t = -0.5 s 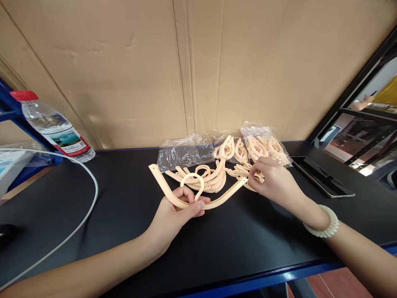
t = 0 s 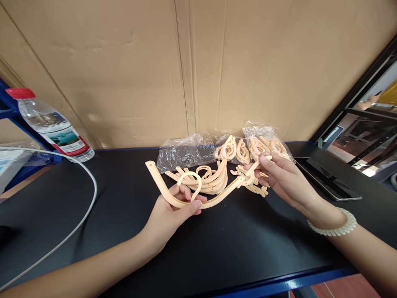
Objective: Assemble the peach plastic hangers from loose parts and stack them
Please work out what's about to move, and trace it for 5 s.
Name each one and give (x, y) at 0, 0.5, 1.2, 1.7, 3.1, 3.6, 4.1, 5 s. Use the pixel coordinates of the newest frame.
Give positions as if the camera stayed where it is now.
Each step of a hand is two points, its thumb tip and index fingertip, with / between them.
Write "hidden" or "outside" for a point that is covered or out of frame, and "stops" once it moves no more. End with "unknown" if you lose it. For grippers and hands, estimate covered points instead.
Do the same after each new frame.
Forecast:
peach hanger body with hook: (193, 204) (194, 202) (196, 199) (191, 198) (191, 200) (192, 200) (194, 203) (207, 232)
peach hanger end piece: (252, 171) (257, 179) (253, 171) (250, 172) (253, 178) (259, 174) (264, 175) (276, 201)
left hand: (203, 201)/(189, 203) (204, 201)/(190, 204) (204, 200)/(197, 200) (203, 199)/(197, 199) (197, 200)/(198, 200) (198, 197)/(193, 199) (202, 200)/(198, 201) (177, 224)/(174, 226)
right hand: (259, 158)/(260, 168) (248, 184)/(255, 181) (247, 172)/(250, 180) (244, 185)/(244, 187) (237, 189)/(244, 192) (239, 185)/(240, 186) (239, 191)/(240, 189) (282, 197)/(281, 200)

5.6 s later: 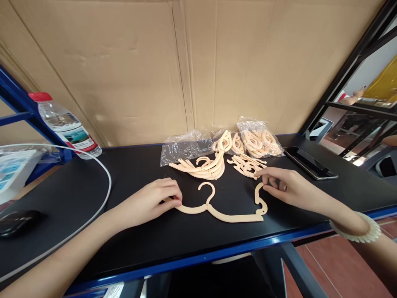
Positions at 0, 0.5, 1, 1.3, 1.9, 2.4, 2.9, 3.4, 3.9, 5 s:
peach hanger body with hook: (207, 206) (210, 203) (212, 204) (214, 201) (216, 201) (211, 198) stops
peach hanger end piece: (259, 195) (264, 192) (269, 196) (268, 191) stops
left hand: (182, 202)/(181, 207) (195, 210)/(195, 212) (199, 210)/(198, 210) (197, 207)/(196, 206) (193, 201)/(195, 198) (190, 196)/(191, 194) (188, 190)/(194, 180) (202, 172)/(200, 171) (202, 173)/(200, 173) (208, 179)/(212, 177)
right hand: (263, 187)/(255, 183) (274, 183)/(271, 184) (263, 197)/(260, 194) (262, 193)/(259, 189) (262, 192)/(259, 185) (255, 186)/(258, 185) (262, 180)/(262, 181) (241, 156)/(243, 163) (265, 147)/(268, 151) (245, 169)/(242, 167)

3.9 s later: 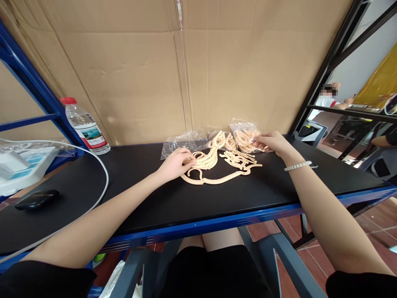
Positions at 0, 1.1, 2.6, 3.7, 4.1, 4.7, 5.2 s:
peach hanger body with hook: (202, 165) (204, 164) (199, 164) (192, 160) (189, 158) (189, 166) (193, 171)
peach hanger end piece: hidden hidden hidden (237, 158) (244, 149) (240, 143) (242, 151)
left hand: (196, 162)/(195, 164) (199, 163)/(203, 162) (202, 159)/(201, 162) (199, 157)/(194, 159) (197, 154)/(191, 157) (199, 165)/(192, 165) (201, 170)/(196, 170)
right hand: (251, 141)/(254, 144) (230, 154)/(229, 155) (227, 155)/(232, 154) (232, 163)/(241, 165) (234, 147)/(243, 153) (235, 148)/(236, 150) (237, 162)/(238, 163)

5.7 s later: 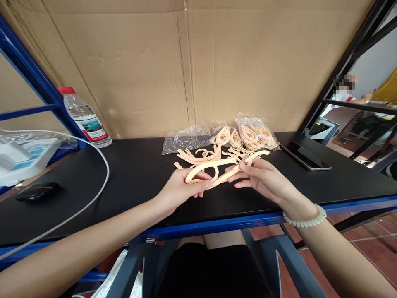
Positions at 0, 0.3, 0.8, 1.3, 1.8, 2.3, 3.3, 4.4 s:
peach hanger body with hook: (203, 177) (202, 176) (199, 173) (200, 174) (181, 170) (184, 172) (186, 171) (183, 171)
peach hanger end piece: (251, 158) (254, 153) (256, 152) (282, 167) (269, 173) (259, 172) (257, 175) (265, 176)
left hand: (215, 183)/(213, 182) (212, 180)/(209, 180) (210, 173)/(206, 176) (195, 164)/(211, 164) (223, 175)/(213, 176) (226, 179)/(216, 179) (230, 183)/(218, 181) (225, 181)/(214, 180)
right hand: (239, 164)/(237, 170) (245, 161)/(246, 163) (236, 172)/(243, 165) (252, 169)/(263, 172) (246, 174)/(247, 178) (246, 183)/(245, 184) (245, 187)/(248, 186) (239, 182)/(242, 183)

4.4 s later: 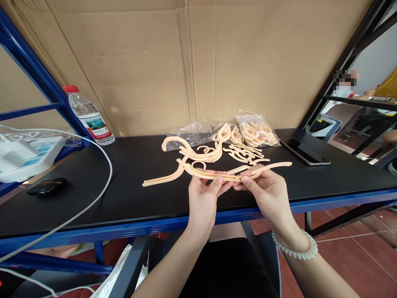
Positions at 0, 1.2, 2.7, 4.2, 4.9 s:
peach hanger body with hook: (185, 166) (212, 183) (204, 181) stops
peach hanger end piece: (264, 169) (271, 159) (259, 166) (257, 171) (257, 171)
peach hanger body with hook: hidden hidden (204, 157) (204, 153) (202, 132)
left hand: (225, 174)/(215, 174) (212, 171)/(205, 158) (180, 177)/(173, 168) (186, 150)/(198, 153) unknown
right hand: (239, 175)/(242, 176) (252, 169)/(259, 157) (266, 162)/(269, 162) (230, 150)/(221, 142) (228, 136)/(232, 145)

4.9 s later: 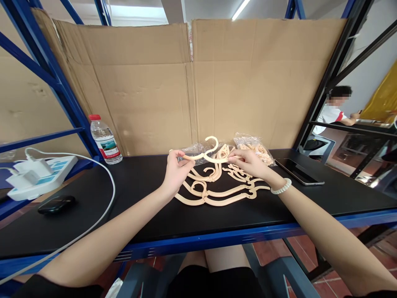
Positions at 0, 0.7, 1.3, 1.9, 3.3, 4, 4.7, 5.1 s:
peach hanger body with hook: (204, 155) (188, 169) (194, 174) (192, 172) (191, 174) (190, 172) (187, 171) (186, 172)
peach hanger end piece: hidden hidden hidden hidden (241, 167) (243, 160) (243, 157) (235, 160)
right hand: (227, 158)/(231, 165) (220, 176)/(217, 180) (241, 167)/(246, 168) (246, 175)/(253, 173) (239, 170)/(238, 169) (241, 162)/(242, 164) (232, 168)/(231, 164) (230, 170)/(231, 169)

